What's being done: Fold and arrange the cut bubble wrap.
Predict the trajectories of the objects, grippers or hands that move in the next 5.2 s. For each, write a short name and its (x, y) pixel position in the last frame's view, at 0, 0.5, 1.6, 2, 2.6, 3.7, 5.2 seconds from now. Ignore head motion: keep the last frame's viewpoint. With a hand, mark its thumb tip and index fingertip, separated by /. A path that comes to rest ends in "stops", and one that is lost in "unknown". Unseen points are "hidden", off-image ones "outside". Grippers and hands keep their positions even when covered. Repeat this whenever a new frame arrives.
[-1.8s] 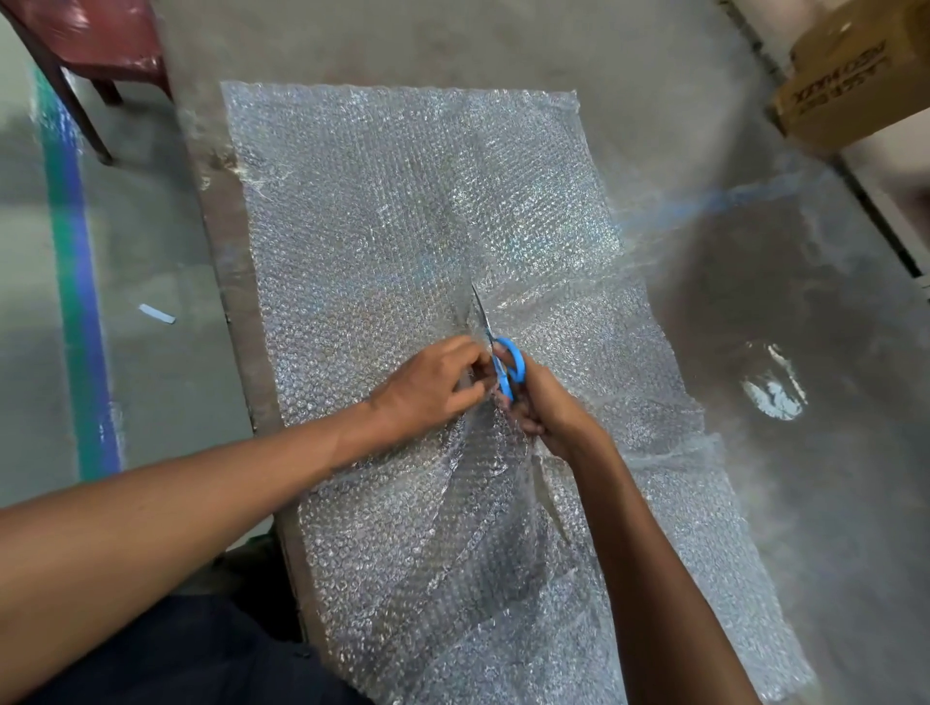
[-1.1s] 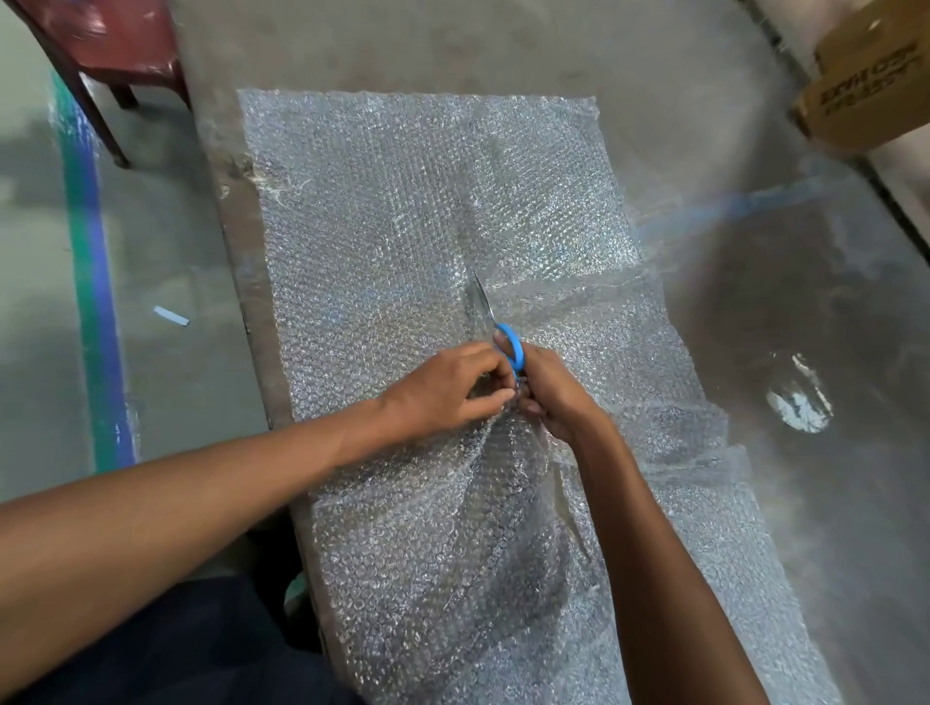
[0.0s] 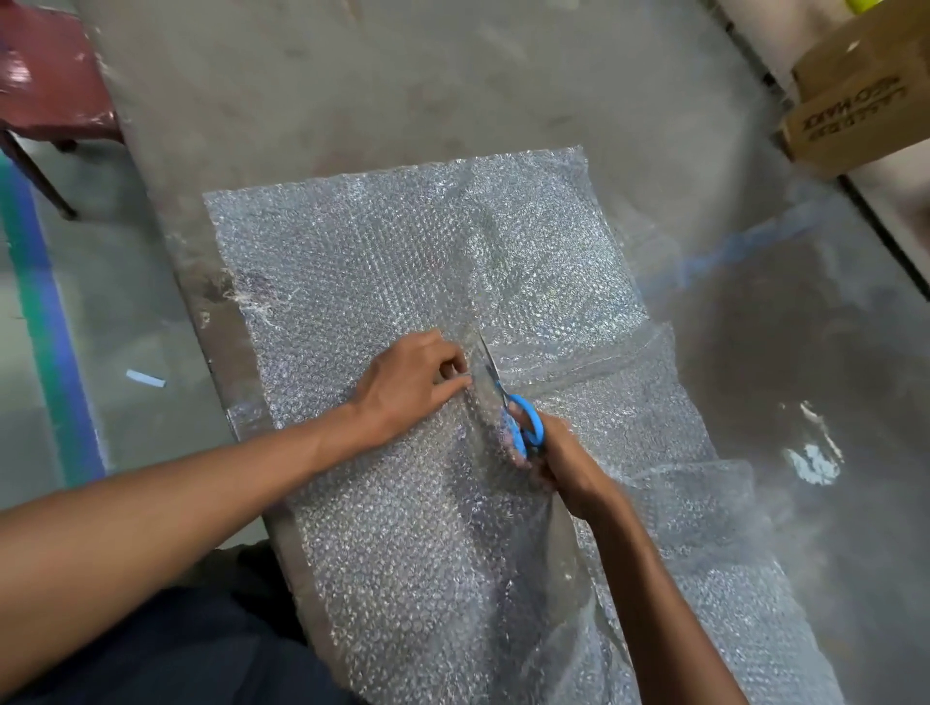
blue-handled scissors: (510, 404) (493, 387) (486, 384) (483, 384) (489, 388) (456, 328) (417, 252)
wide bubble wrap strip: (392, 465) (392, 470) (387, 473) (389, 469) (389, 471) (378, 460) (351, 429)
left hand: (466, 381)/(458, 372) (459, 376)/(451, 363) (442, 363)/(440, 350) (441, 364)/(438, 353) (438, 371)/(431, 360) (435, 367)/(431, 359) (415, 355)/(409, 345)
right hand: (510, 404)/(514, 442) (492, 384)/(490, 421) (491, 382)/(481, 427) (484, 384)/(481, 424) (498, 393)/(485, 429) (457, 328)/(455, 367) (420, 254)/(416, 285)

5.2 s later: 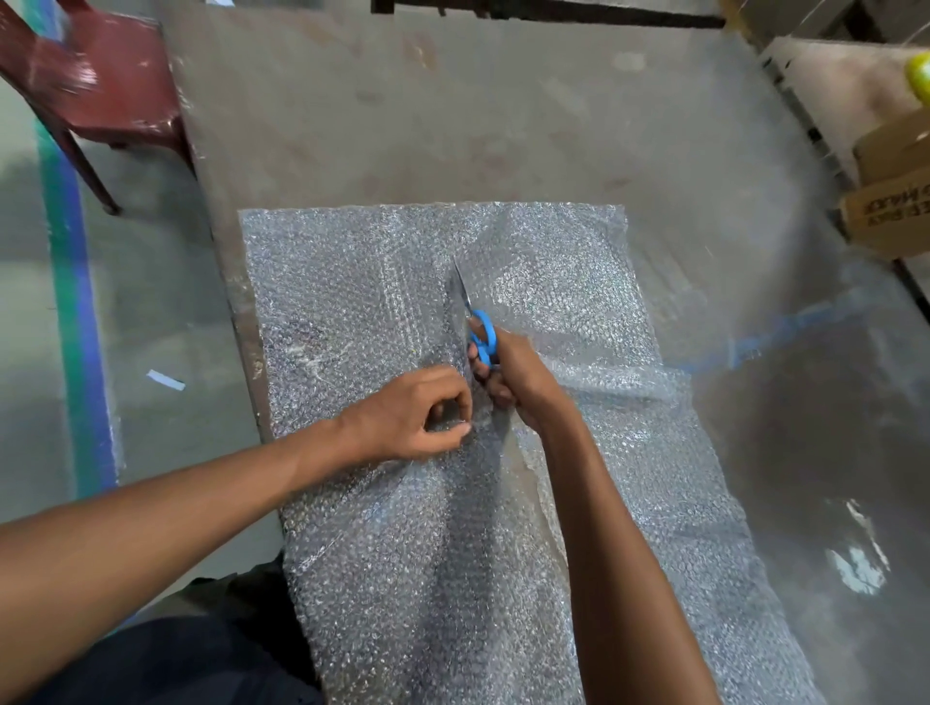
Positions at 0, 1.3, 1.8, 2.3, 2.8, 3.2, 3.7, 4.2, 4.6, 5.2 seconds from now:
blue-handled scissors: (477, 320) (465, 282) (457, 270) (450, 254) (444, 235) (439, 228) (449, 200) (491, 366) (500, 403) (605, 550)
wide bubble wrap strip: (395, 501) (386, 454) (387, 450) (385, 447) (383, 444) (382, 440) (381, 441) (400, 476) (395, 494) (414, 511)
narrow creased bubble wrap strip: (639, 472) (639, 472) (639, 472) (639, 472) (639, 472) (639, 472) (639, 472) (639, 472) (639, 472) (602, 447)
left hand: (467, 429)/(461, 417) (432, 284)/(423, 274) (431, 286)/(425, 272) (430, 288)/(426, 270) (430, 289)/(423, 271) (432, 287)/(421, 274) (425, 287)/(419, 266) (448, 287)/(422, 230) (456, 304)/(421, 235) (591, 550)/(599, 499)
right hand: (480, 321)/(472, 353) (469, 281)/(463, 321) (462, 269)/(458, 312) (455, 250)/(453, 297) (445, 228)/(443, 276) (435, 222)/(436, 265) (451, 204)/(448, 230) (484, 389)/(499, 391) (489, 433)/(508, 417) (600, 580)/(615, 569)

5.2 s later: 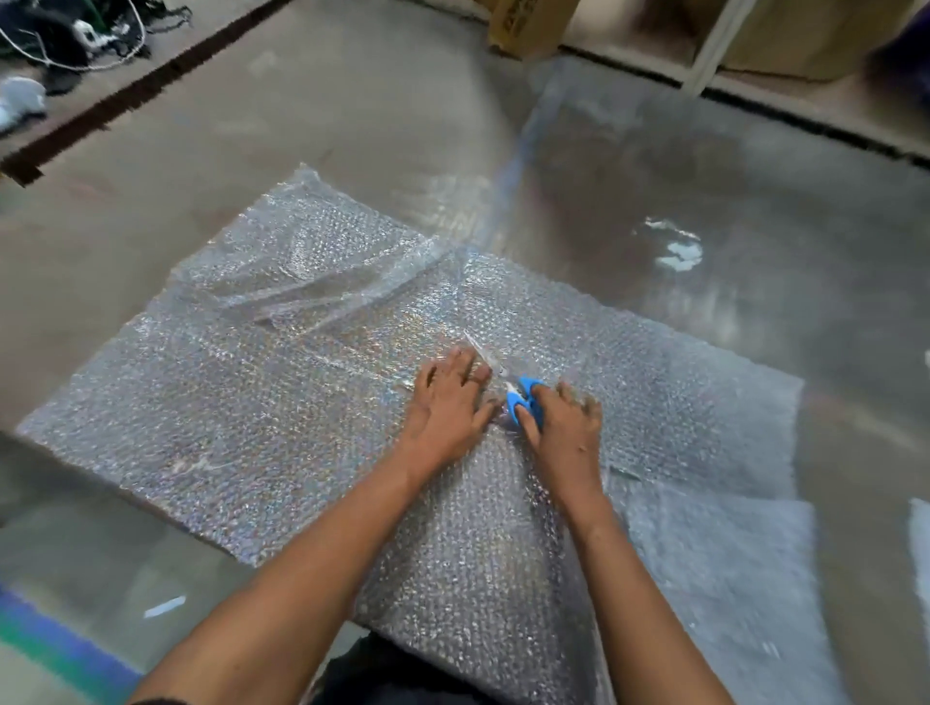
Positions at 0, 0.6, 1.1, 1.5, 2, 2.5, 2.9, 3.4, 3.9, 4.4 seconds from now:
blue-handled scissors: (511, 388) (614, 380) (688, 363) (699, 377) (703, 524) (772, 558) (762, 576) (803, 667) outside outside
wide bubble wrap strip: (378, 487) (434, 514) (434, 514) (434, 514) (425, 508) (479, 513) (491, 512) (480, 510) (466, 501) (475, 514)
narrow creased bubble wrap strip: (487, 331) (535, 329) (540, 300) (551, 307) (520, 302) stops
square bubble wrap piece: (727, 596) (727, 596) (727, 596) (727, 596) (753, 648) (796, 664) (820, 681) (803, 660) stops
left hand: (498, 395)/(484, 362) (579, 389)/(554, 337) (624, 364)/(598, 307) (632, 395)/(617, 345) (677, 536)/(649, 486) (748, 536)/(737, 505) (727, 548)/(729, 503) (709, 640)/(704, 591) outside outside
right hand: (522, 408)/(529, 393) (624, 398)/(628, 381) (704, 382)/(704, 369) (708, 404)/(708, 389) (710, 559)/(720, 538) (785, 597)/(790, 576) (770, 617)/(779, 595) outside/(789, 701) outside outside

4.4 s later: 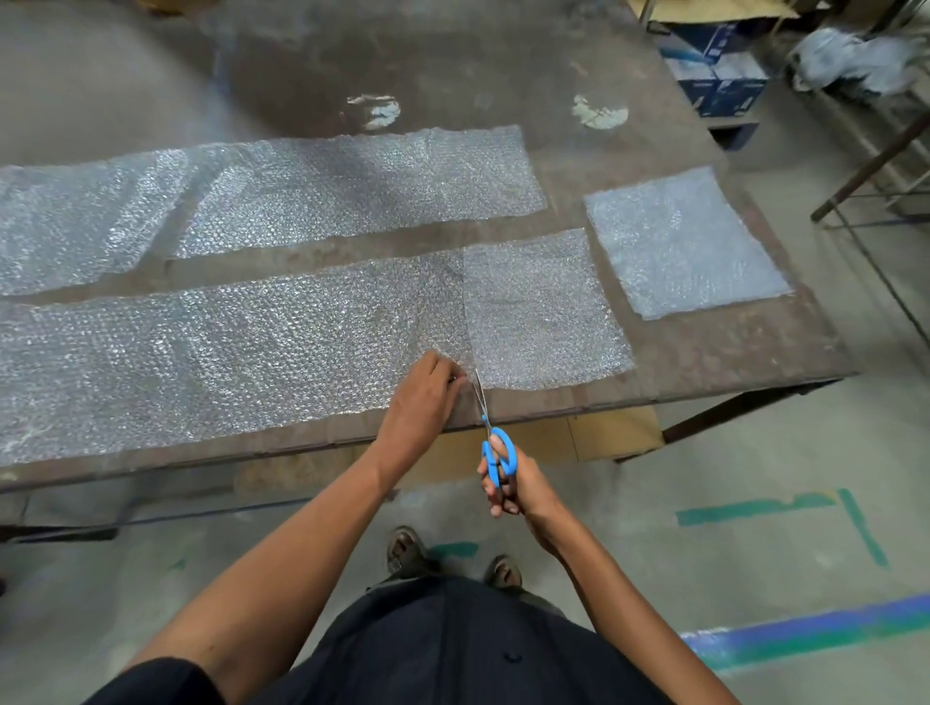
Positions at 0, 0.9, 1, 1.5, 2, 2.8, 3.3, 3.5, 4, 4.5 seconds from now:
blue-handled scissors: (491, 435) (487, 408) (487, 406) (480, 392) (475, 365) (469, 344) (468, 322) (469, 323) (466, 310) (465, 297)
wide bubble wrap strip: (291, 349) (292, 354) (290, 356) (290, 354) (291, 353) (285, 356) (285, 356) (285, 356) (274, 359) (262, 360)
right hand: (491, 440)/(481, 474) (484, 404)/(476, 446) (485, 399)/(476, 440) (480, 392)/(473, 423) (472, 362)/(466, 394) (467, 345)/(465, 373) (463, 320)/(461, 350) (465, 317)/(462, 351) (462, 302)/(460, 336) (460, 291)/(459, 323)

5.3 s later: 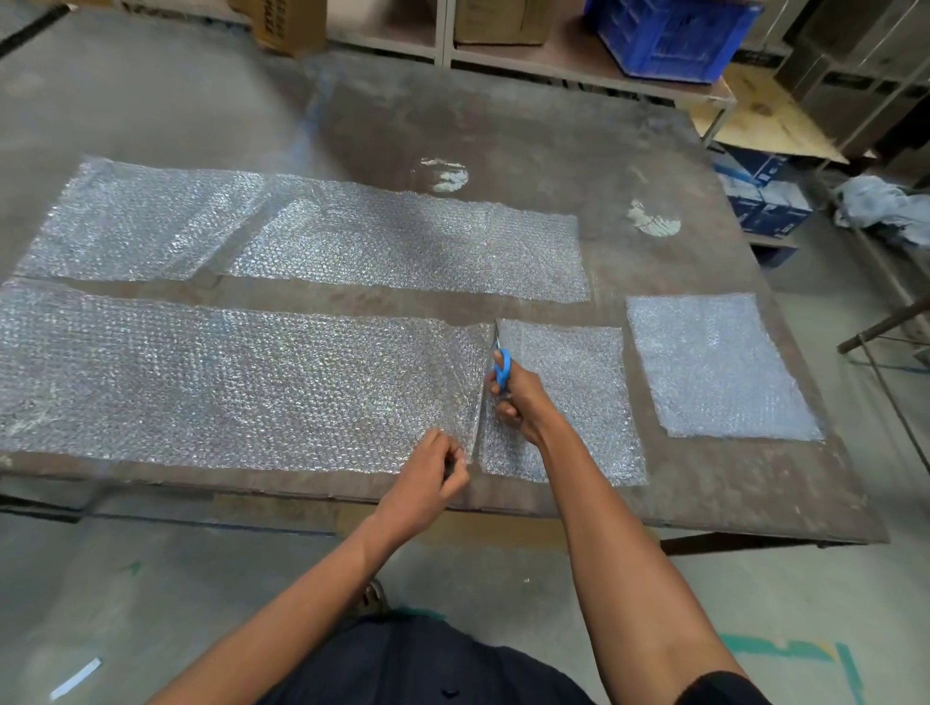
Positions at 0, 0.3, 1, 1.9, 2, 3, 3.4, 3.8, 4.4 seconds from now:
blue-handled scissors: (501, 359) (525, 362) (555, 414) (477, 393) (433, 391) (389, 397) (336, 464) (306, 541) (300, 517)
square bubble wrap piece: (564, 403) (564, 403) (591, 428) (495, 404) (460, 400) (431, 402) stops
left hand: (460, 460)/(456, 463) (458, 444)/(454, 448) (531, 438)/(502, 424) (446, 417)/(418, 370) (409, 414)/(386, 367) (339, 422)/(346, 388) (304, 474)/(304, 461) (300, 468)/(305, 461) (297, 471)/(297, 466)
right hand: (499, 351)/(492, 377) (523, 368)/(528, 391) (556, 435)/(561, 437) (477, 417)/(481, 411) (430, 419)/(437, 409) (385, 418)/(400, 412) (324, 472)/(315, 514) (298, 542)/(286, 590) (284, 522)/(277, 556)

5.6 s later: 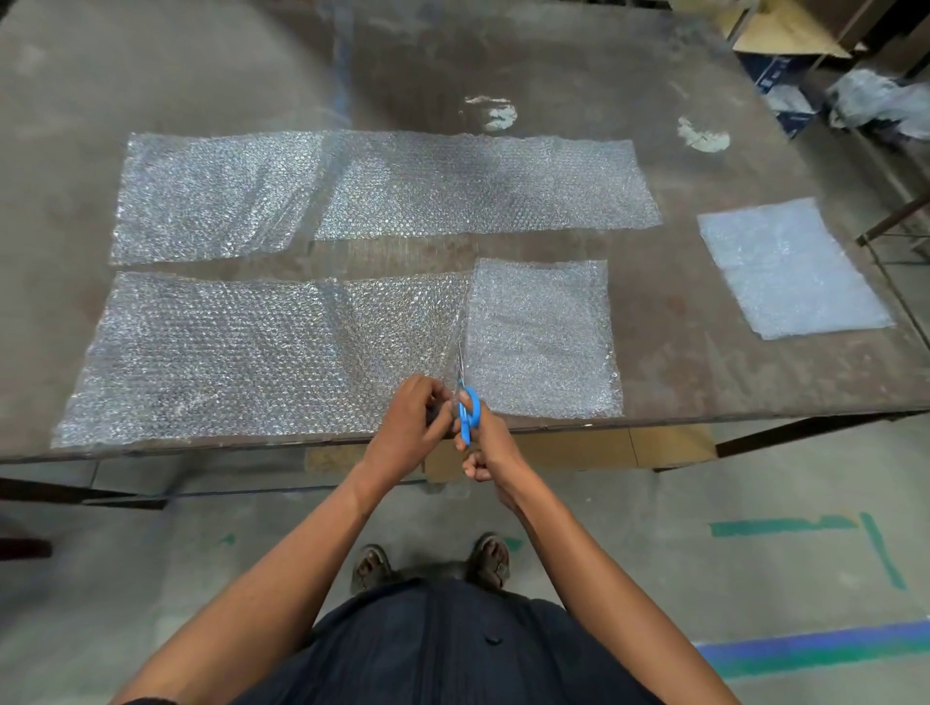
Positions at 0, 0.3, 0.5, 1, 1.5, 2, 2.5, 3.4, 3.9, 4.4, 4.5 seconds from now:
blue-handled scissors: (465, 398) (467, 406) (469, 401) (464, 394) (468, 384) (465, 383) (467, 358) (461, 343) (459, 332) (464, 306) (478, 295)
wide bubble wrap strip: (341, 356) (342, 355) (339, 356) (340, 355) (338, 358) (335, 358) (332, 360) (298, 362) (275, 363) (263, 363) (263, 364)
left hand: (450, 405)/(443, 403) (443, 396)/(438, 396) (445, 401)/(440, 383) (449, 408)/(444, 393) (444, 405)/(446, 380) (443, 408)/(444, 386) (435, 406)/(436, 394) (427, 406)/(433, 390) (426, 405)/(431, 395) (426, 412)/(428, 405) (431, 403)/(424, 395)
right hand: (464, 393)/(452, 430) (467, 402)/(456, 441) (472, 398)/(457, 439) (466, 397)/(454, 429) (470, 375)/(458, 414) (465, 375)/(456, 411) (471, 350)/(457, 388) (455, 334)/(451, 369) (452, 320)/(449, 359) (465, 303)/(463, 333) (478, 298)/(484, 330)

